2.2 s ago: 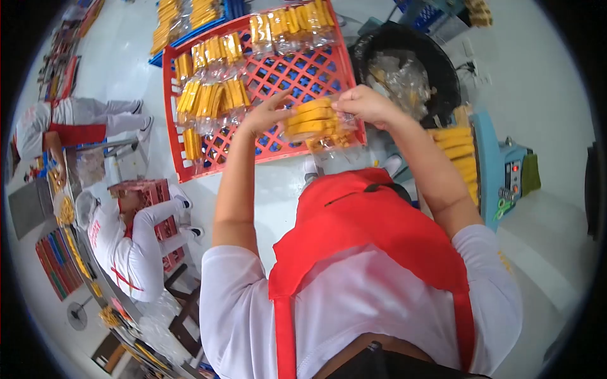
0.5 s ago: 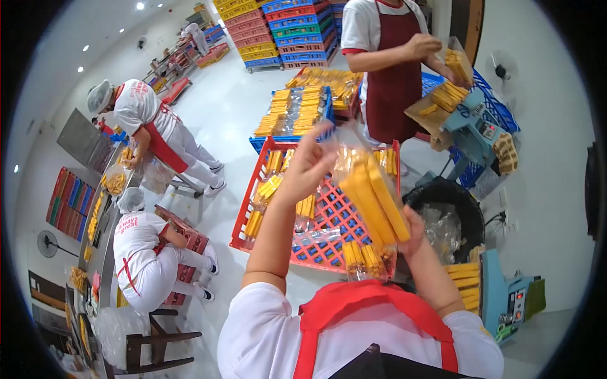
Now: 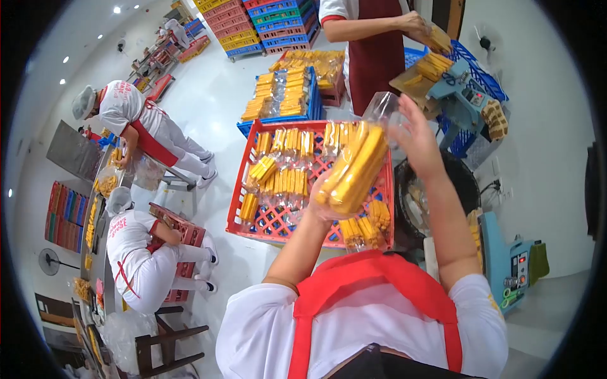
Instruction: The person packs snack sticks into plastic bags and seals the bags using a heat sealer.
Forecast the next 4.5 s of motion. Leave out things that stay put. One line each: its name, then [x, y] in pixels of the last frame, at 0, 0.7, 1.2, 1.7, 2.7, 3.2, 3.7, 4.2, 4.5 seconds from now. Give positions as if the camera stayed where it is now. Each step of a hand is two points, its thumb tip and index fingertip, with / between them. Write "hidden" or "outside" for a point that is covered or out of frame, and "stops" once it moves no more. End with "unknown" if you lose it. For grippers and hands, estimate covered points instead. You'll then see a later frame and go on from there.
clear bag of yellow snack sticks: [355, 169] [331, 172] [349, 180] [354, 188] [340, 197] [353, 200] [356, 200] [361, 205] [367, 200]
left hand: [330, 167]/[369, 160] [278, 161]/[301, 145] [297, 162]/[312, 146] [322, 201]/[303, 146] [298, 207]/[294, 153] [307, 206]/[311, 150] [310, 208]/[316, 150] [321, 219]/[329, 154] [330, 212]/[336, 154]
right hand: [391, 126]/[403, 99] [410, 155]/[395, 152] [388, 181]/[379, 162] [393, 190]/[389, 172] [436, 234]/[445, 214] [430, 238]/[431, 231] [414, 235]/[419, 221] [392, 249]/[395, 228] [402, 238]/[403, 221]

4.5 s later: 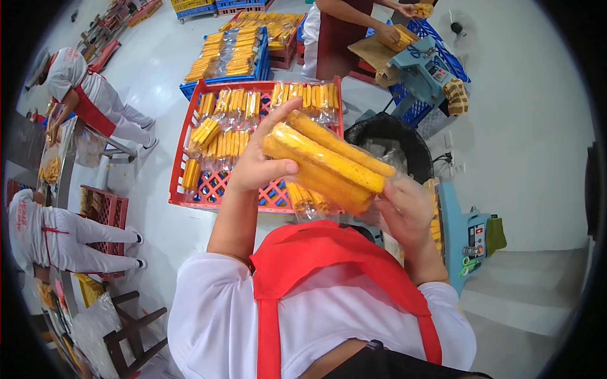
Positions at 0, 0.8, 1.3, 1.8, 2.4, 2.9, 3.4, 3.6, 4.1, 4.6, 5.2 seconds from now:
clear bag of yellow snack sticks: [327, 161] [313, 142] [322, 150] [332, 165] [338, 135] [417, 151] [451, 158] [450, 159] [446, 151] [433, 152] [440, 137]
left hand: [296, 173]/[300, 106] [283, 138]/[276, 85] [283, 153]/[279, 92] [294, 174]/[298, 105] [312, 109]/[321, 98] [412, 168]/[417, 114] [447, 132]/[464, 147] [448, 134]/[464, 149] [438, 126]/[440, 121] [432, 127]/[448, 140] [424, 115]/[430, 117]
right hand: [378, 205]/[379, 185] [416, 195]/[422, 176] [416, 211]/[440, 190] [393, 209]/[404, 187] [395, 167]/[390, 134] [443, 112]/[436, 118] [454, 130]/[442, 128] [457, 131]/[443, 132] [474, 154]/[456, 133] [444, 132]/[430, 128] [464, 137]/[449, 122]

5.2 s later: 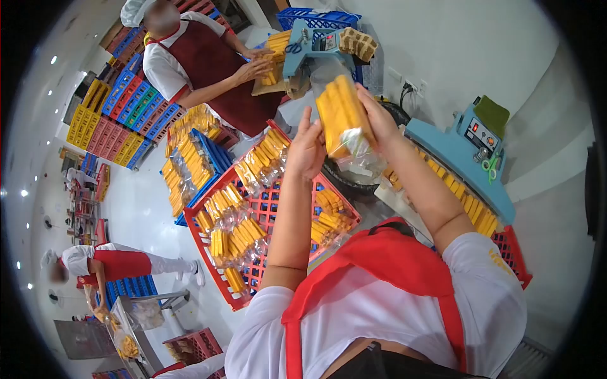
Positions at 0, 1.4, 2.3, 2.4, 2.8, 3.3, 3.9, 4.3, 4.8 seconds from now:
clear bag of yellow snack sticks: [343, 116] [289, 222] [297, 209] [293, 209] [304, 212] stops
clear bag of yellow snack sticks: [252, 230] [252, 230] [252, 230] [251, 231] [245, 251] [235, 171] [224, 176] [257, 177] [265, 195]
left hand: [312, 117]/[325, 107] [295, 257]/[287, 256] [260, 245]/[263, 245] [255, 245]/[256, 246] [233, 240]/[233, 232] [166, 189]/[141, 191] [209, 196]/[182, 182] [267, 198]/[196, 191] [274, 212]/[202, 185]
right hand: [360, 94]/[341, 93] [282, 213]/[282, 212] [320, 216]/[317, 217] [315, 215]/[311, 216] [287, 208]/[286, 201] [264, 168]/[245, 176] [250, 167]/[236, 164] [263, 159]/[240, 167] [271, 157]/[254, 154]

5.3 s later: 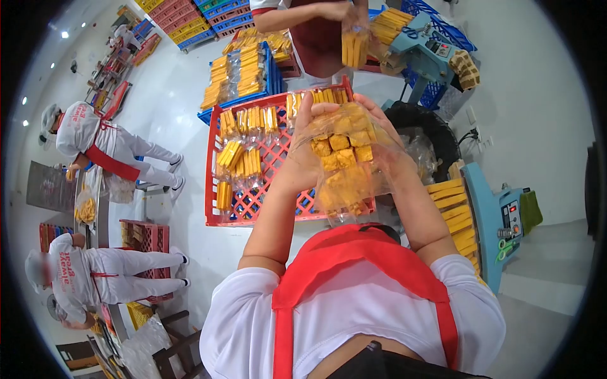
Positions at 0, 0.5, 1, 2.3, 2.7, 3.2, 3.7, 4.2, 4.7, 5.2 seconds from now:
clear bag of yellow snack sticks: [342, 145] [360, 125] [357, 131] [362, 134] [379, 139] [368, 175] [344, 164] [312, 194] [306, 193] [306, 201]
left hand: [358, 175]/[304, 91] [337, 124]/[318, 93] [343, 120]/[320, 91] [365, 127]/[389, 129] [379, 131]/[404, 134] [366, 170]/[385, 136] [335, 179]/[343, 147] [306, 193]/[299, 175] [305, 199]/[304, 189] [305, 208]/[296, 201]
right hand: [370, 115]/[354, 98] [378, 130]/[355, 117] [392, 118]/[378, 98] [376, 108]/[371, 118] [394, 112]/[390, 123] [410, 134]/[408, 133] [369, 190]/[367, 183] [317, 194]/[320, 193] [308, 219]/[306, 216] [371, 234]/[375, 228]

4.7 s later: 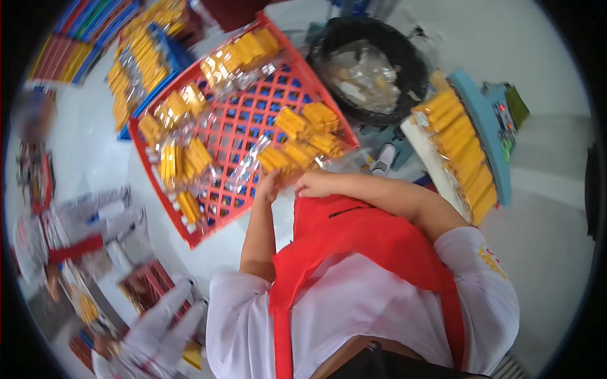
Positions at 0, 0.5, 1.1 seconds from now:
left hand: [280, 170]/[272, 158] [281, 176]/[267, 172] [362, 124]/[358, 113]
right hand: [300, 195]/[294, 191] [385, 185]/[383, 175] [430, 221]/[427, 217]

